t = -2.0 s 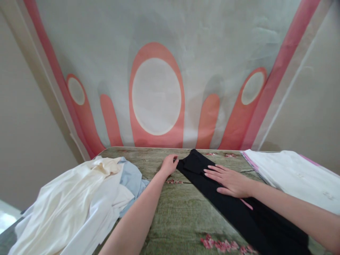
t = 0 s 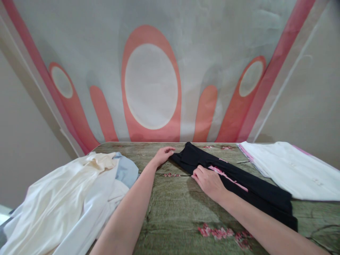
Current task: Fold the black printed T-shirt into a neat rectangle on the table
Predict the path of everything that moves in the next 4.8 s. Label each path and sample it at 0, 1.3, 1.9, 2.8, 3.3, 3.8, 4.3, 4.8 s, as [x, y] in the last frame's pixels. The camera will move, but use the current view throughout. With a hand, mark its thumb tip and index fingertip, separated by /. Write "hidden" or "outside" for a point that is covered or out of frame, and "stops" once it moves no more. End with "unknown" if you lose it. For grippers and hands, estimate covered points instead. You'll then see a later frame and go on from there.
left hand: [174, 153]/[175, 150] [169, 154]/[169, 151] [171, 157]/[171, 158] [179, 155]/[174, 157] [179, 155]/[177, 153] [177, 152]/[175, 148] [177, 155]/[177, 154] [181, 156]/[184, 152]
right hand: [194, 175]/[197, 178] [206, 169]/[201, 167] [197, 177]/[191, 173] [212, 168]/[211, 171] [206, 170]/[207, 173] [206, 170]/[210, 176] [206, 171]/[207, 173] [209, 167]/[208, 166]

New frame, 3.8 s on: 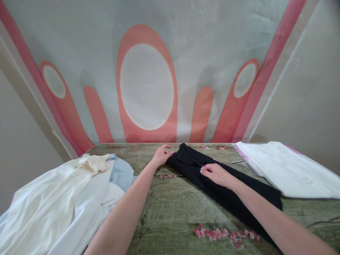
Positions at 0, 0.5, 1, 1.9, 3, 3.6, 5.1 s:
black T-shirt with pink print: [217, 184] [217, 184] [218, 185] [217, 180] [219, 183] [195, 192] [197, 194]
left hand: [173, 153]/[172, 149] [174, 156]/[173, 155] [177, 157]/[181, 152] [185, 154]/[184, 149] [182, 170]/[179, 161] [172, 155]/[174, 148] [201, 193]/[200, 193]
right hand: [202, 171]/[205, 177] [202, 172]/[202, 173] [205, 167]/[204, 167] [201, 146]/[200, 147] [228, 169]/[223, 165] [231, 220]/[216, 197] [191, 156]/[190, 152]

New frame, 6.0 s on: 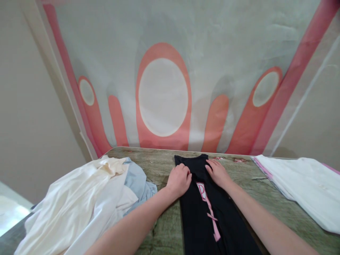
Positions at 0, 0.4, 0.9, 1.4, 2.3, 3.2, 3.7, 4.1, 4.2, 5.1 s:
left hand: [192, 175]/[189, 175] [190, 177]/[187, 166] [196, 180]/[195, 171] [199, 183]/[197, 170] [192, 176]/[189, 167] unknown
right hand: [207, 166]/[206, 161] [215, 158]/[210, 152] [208, 158]/[208, 158] [221, 161]/[219, 161] [186, 158]/[188, 159] [182, 157]/[181, 158] [183, 154]/[183, 153] [197, 157]/[195, 154] [197, 166]/[194, 159] [203, 165]/[198, 160]

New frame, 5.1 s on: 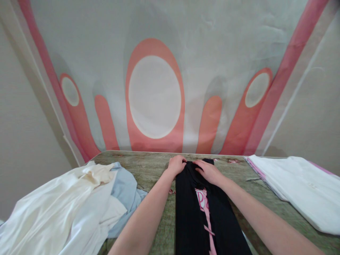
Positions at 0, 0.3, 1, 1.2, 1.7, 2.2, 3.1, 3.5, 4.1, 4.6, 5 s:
left hand: [185, 163]/[187, 162] [189, 163]/[188, 160] [191, 160]/[191, 159] [192, 161]/[194, 160] [192, 161]/[195, 161] [196, 163]/[201, 160] [197, 163]/[196, 160] [196, 164]/[198, 161] [217, 176]/[211, 165] [204, 174]/[206, 167] [194, 187]/[196, 175]
right hand: [197, 168]/[192, 163] [197, 168]/[193, 162] [196, 169]/[196, 167] [196, 169]/[195, 165] [203, 165]/[199, 165] [218, 156]/[214, 158] [217, 157]/[213, 150] [212, 159]/[210, 154] [219, 154]/[214, 148] [206, 166]/[204, 158] [208, 171]/[206, 161]

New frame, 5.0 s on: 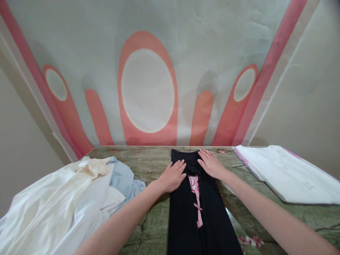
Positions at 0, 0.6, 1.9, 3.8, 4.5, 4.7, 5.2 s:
black T-shirt with pink print: [196, 194] [198, 205] [201, 209] [199, 207] [199, 200] [198, 199] [196, 167]
left hand: [186, 175]/[188, 165] [193, 212]/[194, 191] [196, 251]/[201, 217] outside/[191, 242] outside/[191, 249] outside/[204, 254] [181, 152]/[186, 155]
right hand: [199, 160]/[197, 153] [198, 190]/[194, 174] outside outside [237, 247]/[233, 253] [229, 244]/[218, 249] [213, 157]/[206, 154]

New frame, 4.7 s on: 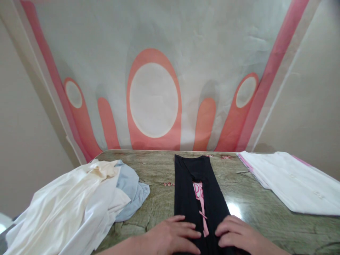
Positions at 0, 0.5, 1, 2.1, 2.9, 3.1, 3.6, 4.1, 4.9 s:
black T-shirt with pink print: [201, 202] [199, 171] [196, 173] [194, 170] [196, 170] [195, 170] [196, 171] [196, 173] [197, 175]
left hand: outside [185, 156]/[189, 159] [183, 164]/[184, 155] [214, 196]/[215, 180] [218, 205]/[221, 188] [217, 204]/[219, 190] [203, 183]/[204, 171] [181, 164]/[181, 158] [177, 161]/[181, 157]
right hand: [231, 248]/[221, 252] [216, 161]/[209, 158] [208, 162]/[204, 160] [205, 154]/[207, 151] [218, 167]/[213, 164] [219, 183]/[210, 176] [221, 191]/[212, 181] [222, 202]/[212, 183] [205, 159]/[203, 156]

